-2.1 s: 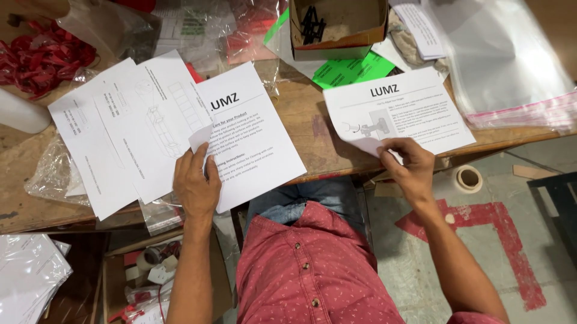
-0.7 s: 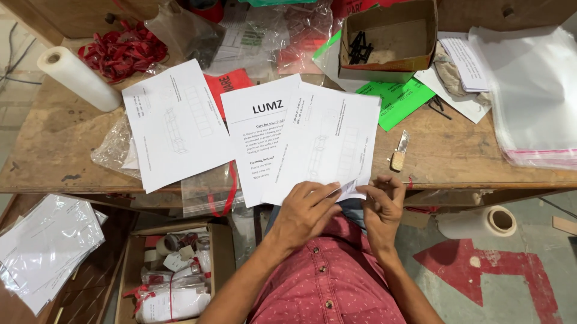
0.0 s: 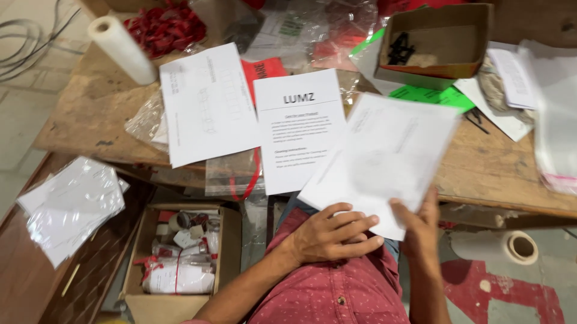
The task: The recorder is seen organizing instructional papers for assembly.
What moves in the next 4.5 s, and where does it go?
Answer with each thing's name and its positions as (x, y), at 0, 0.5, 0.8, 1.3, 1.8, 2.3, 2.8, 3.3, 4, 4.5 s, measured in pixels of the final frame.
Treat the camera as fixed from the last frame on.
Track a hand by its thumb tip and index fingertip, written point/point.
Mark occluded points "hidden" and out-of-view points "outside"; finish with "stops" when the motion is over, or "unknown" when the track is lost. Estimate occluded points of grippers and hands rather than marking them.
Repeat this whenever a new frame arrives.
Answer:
assembly diagram instruction sheets: (380, 164) (469, 145) (463, 148) (461, 151) (457, 150) (456, 151) (461, 153) (449, 139) (361, 167) (359, 187)
LUMZ product care sheet: (300, 131) (300, 131) (300, 131) (300, 131) (304, 126) (304, 125) (303, 121) (303, 123) (290, 161) (283, 172)
left hand: (363, 238)/(367, 234) (307, 190)/(306, 168) (305, 187)/(303, 170) (304, 189)/(306, 169) (297, 187)/(304, 169) (302, 181)/(304, 168) (301, 165)/(299, 161) (304, 169)/(302, 166) (336, 219)/(335, 221) (337, 234)/(333, 239)
right hand: (396, 202)/(415, 174) (476, 203)/(515, 179) (470, 202)/(505, 183) (469, 203)/(503, 184) (464, 203)/(500, 182) (464, 204)/(496, 186) (466, 202)/(492, 183) (459, 188)/(468, 172) (389, 187)/(389, 180) (391, 207)/(389, 194)

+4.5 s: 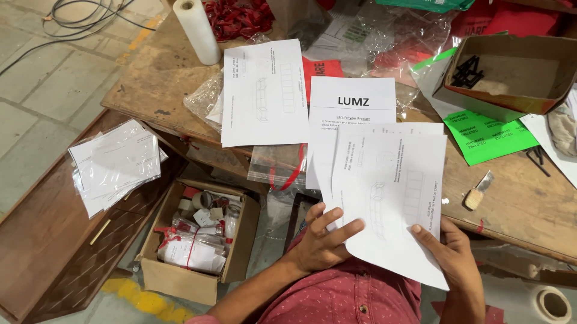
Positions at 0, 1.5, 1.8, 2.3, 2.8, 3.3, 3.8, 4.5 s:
assembly diagram instruction sheets: (389, 202) (449, 174) (442, 124) (410, 138) (410, 148) (413, 141) outside outside
left hand: (361, 244)/(357, 248) (334, 149)/(335, 140) (339, 129)/(329, 101) (337, 127)/(327, 109) (341, 135)/(337, 127) (357, 125)/(350, 109) outside outside
right hand: (418, 229)/(417, 216) (466, 174)/(475, 162) (473, 154)/(489, 139) (454, 160)/(464, 144) (446, 162)/(457, 148) (458, 178)/(456, 173) outside outside

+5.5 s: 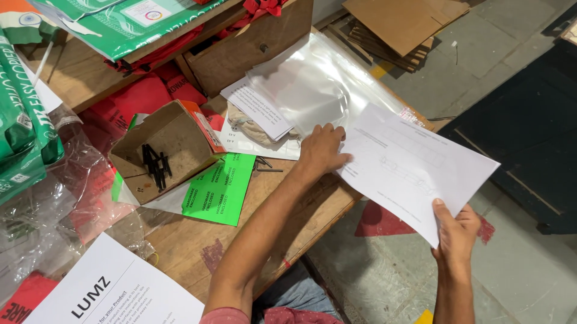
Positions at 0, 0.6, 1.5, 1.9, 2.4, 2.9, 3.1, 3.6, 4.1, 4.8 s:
assembly diagram instruction sheets: (413, 169) (387, 163) (366, 158) (372, 154) (356, 146) (341, 127) (337, 122) (323, 110) (321, 105) (315, 105)
clear plastic sleeve: (329, 95) (345, 107) (326, 115) (333, 116) (331, 118) (340, 137) (333, 133) (310, 122) (300, 116) (293, 116)
left hand: (348, 151)/(340, 142) (336, 156)/(340, 153) (338, 160)/(340, 158) (338, 164)/(341, 156) (338, 166)/(341, 154) (362, 187)/(363, 178) (357, 190)/(357, 172) (303, 174)/(298, 162) (283, 151)/(303, 164) (288, 153)/(301, 166)
right hand: (440, 202)/(439, 196) (413, 197)/(415, 184) (392, 199)/(388, 198) (393, 194)/(390, 191) (386, 188)/(383, 187) (371, 174)/(370, 170) (363, 166)/(362, 164) (323, 177)/(319, 170) (299, 177)/(297, 158) (299, 181)/(301, 160)

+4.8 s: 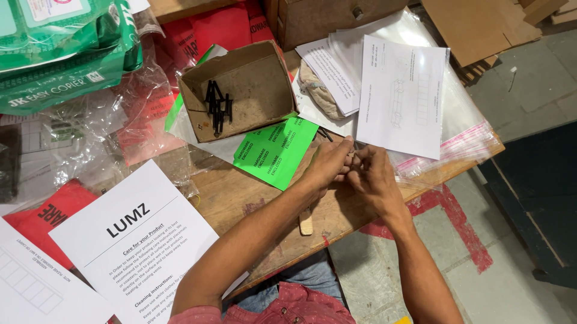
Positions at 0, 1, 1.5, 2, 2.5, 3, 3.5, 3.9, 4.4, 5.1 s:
assembly diagram instruction sheets: (401, 96) (409, 100) (407, 102) (415, 104) (422, 104) (411, 107) (418, 105) (422, 107) (412, 106) (415, 121)
clear plastic sleeve: (399, 105) (407, 109) (407, 110) (414, 113) (421, 109) (412, 107) (419, 105) (422, 107) (412, 106) (415, 121)
left hand: (350, 139)/(358, 156) (353, 155)/(345, 133) (356, 159)/(344, 131) (351, 158)/(357, 148) (355, 157)/(358, 148) (359, 141)/(349, 141) (357, 144)/(371, 130) (367, 157)/(378, 138) (359, 151)/(372, 130) (367, 153)/(378, 130)
right hand: (353, 171)/(365, 151) (386, 182)/(397, 162) (379, 190)/(377, 167) (518, 270)/(534, 263) (445, 197)/(456, 159) (433, 167)/(434, 169) (461, 163)/(474, 146) (380, 166)/(393, 141) (377, 154)/(390, 135) (443, 150)/(447, 139)

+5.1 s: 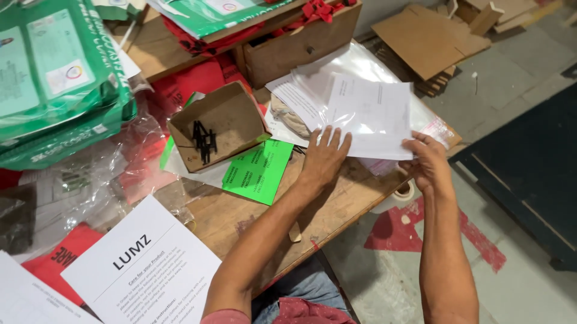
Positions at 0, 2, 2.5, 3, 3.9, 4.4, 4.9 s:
assembly diagram instruction sheets: (370, 117) outside outside stops
clear plastic sleeve: (370, 117) outside outside stops
assembly diagram sheet: (32, 297) (32, 297) (32, 297) (32, 297) (54, 311) (66, 304) (58, 317)
left hand: (339, 154)/(345, 132) outside outside outside outside outside outside

